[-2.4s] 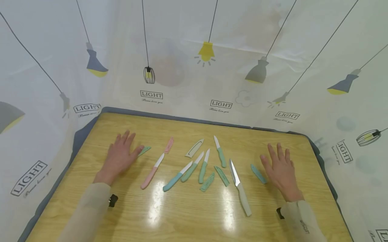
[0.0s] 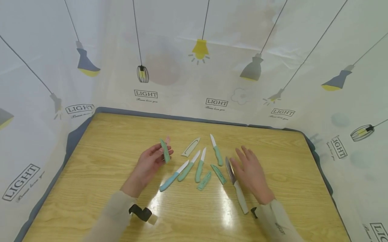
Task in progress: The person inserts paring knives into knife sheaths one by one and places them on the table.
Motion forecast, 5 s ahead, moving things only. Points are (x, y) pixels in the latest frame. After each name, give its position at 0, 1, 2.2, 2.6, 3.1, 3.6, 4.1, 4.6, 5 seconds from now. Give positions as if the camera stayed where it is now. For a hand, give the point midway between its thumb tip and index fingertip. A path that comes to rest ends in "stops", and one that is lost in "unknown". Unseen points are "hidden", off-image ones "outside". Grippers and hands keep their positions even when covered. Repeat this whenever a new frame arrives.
green knife sheath: (166, 151) (174, 160) (178, 158) (180, 156) (183, 155) (186, 154) (189, 154) (191, 154) (194, 156)
green-handled paring knife: (216, 150) (215, 147) (216, 150) (217, 158) (215, 172) (206, 183) (203, 185) (202, 183) (202, 181)
left hand: (167, 145) (178, 152) (181, 150) (183, 149) (185, 148) (189, 147) (191, 146) (193, 148) (195, 149)
right hand: (233, 152) (216, 150) (216, 150) (215, 158) (212, 169) (203, 177) (200, 180) stops

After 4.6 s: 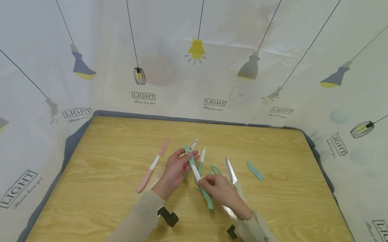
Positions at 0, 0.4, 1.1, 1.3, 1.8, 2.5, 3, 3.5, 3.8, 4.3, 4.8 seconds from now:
green knife sheath: (190, 155) (192, 157) (194, 158) (194, 160) (192, 157) (194, 159) (198, 161) (228, 156) (248, 154) (265, 155) (265, 153)
green-handled paring knife: (201, 184) (202, 182) (201, 180) (200, 178) (198, 175) (199, 175) (202, 174) (232, 170) (251, 167) (269, 166) (269, 164)
left hand: (192, 149) (194, 150) (197, 152) (197, 153) (195, 151) (196, 153) (194, 153) (176, 151) (169, 150) (166, 153) (164, 155)
right hand: (200, 181) (199, 178) (199, 175) (198, 173) (197, 176) (197, 175) (203, 174) (230, 169) (250, 166) (265, 168) (267, 167)

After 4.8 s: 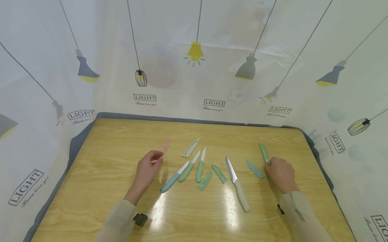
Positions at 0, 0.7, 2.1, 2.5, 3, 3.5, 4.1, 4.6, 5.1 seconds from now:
cream knife sheath: (191, 148) (191, 148) (193, 145) (193, 144) (188, 143) (180, 144) (176, 149) (183, 152) (185, 154)
cream-handled steel knife: (237, 184) (237, 184) (237, 184) (237, 184) (237, 184) (237, 184) (236, 184) (233, 182) (221, 182)
left hand: (165, 154) (171, 160) (191, 144) (190, 147) (187, 146) (184, 144) (180, 148) (185, 151) (187, 153)
right hand: (266, 165) (266, 160) (253, 166) (253, 167) (248, 168) (239, 177) (235, 182) (232, 180) (219, 180)

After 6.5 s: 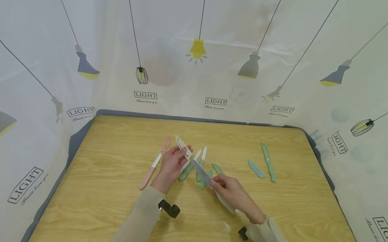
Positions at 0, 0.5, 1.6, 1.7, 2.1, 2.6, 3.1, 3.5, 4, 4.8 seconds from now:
cream knife sheath: (184, 148) (184, 148) (187, 148) (187, 148) (189, 150) (191, 151) (191, 152) (192, 154) (194, 156) (195, 155)
cream-handled steel knife: (212, 184) (212, 185) (211, 182) (211, 181) (209, 179) (206, 175) (204, 172) stops
left hand: (186, 145) (187, 145) (190, 146) (190, 146) (192, 148) (193, 149) (194, 150) (195, 152) (196, 154) (199, 154)
right hand: (210, 180) (210, 180) (208, 176) (207, 175) (206, 173) (204, 170) (204, 166) (203, 166) (203, 165) (204, 171)

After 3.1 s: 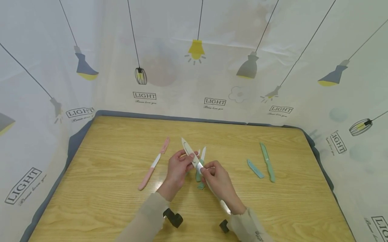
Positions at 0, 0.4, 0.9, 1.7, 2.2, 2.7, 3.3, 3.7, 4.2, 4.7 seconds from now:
cream knife sheath: (190, 153) (191, 154) (193, 156) (194, 156) (216, 154) (256, 150) (274, 152) stops
cream-handled steel knife: (203, 172) (202, 171) (201, 171) (203, 171) (224, 169) (262, 165) (280, 165) stops
left hand: (193, 150) (194, 152) (195, 154) (198, 155) (192, 153) (177, 151) (169, 152) (169, 152) (167, 151) (159, 146)
right hand: (203, 166) (202, 166) (203, 165) (203, 172) (224, 169) (257, 166) (276, 167) (275, 165) stops

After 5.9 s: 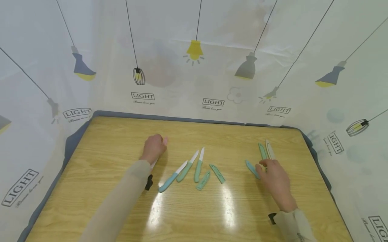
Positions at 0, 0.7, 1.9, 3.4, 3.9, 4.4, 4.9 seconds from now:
pink knife sheath: (165, 142) (141, 136) (117, 154) (131, 155) (147, 156) (165, 160) (176, 159)
pink-handled paring knife: (152, 167) (152, 167) (148, 174) (165, 168) (185, 172) (194, 184) (196, 189)
blue-handled paring knife: (173, 177) (173, 177) (173, 177) (175, 188) (173, 178) stops
left hand: (166, 141) (147, 133) (124, 149) (137, 150) (151, 150) (168, 153) (179, 153)
right hand: (255, 162) (210, 163) (155, 172) (166, 167) (184, 170) (192, 178) (194, 183)

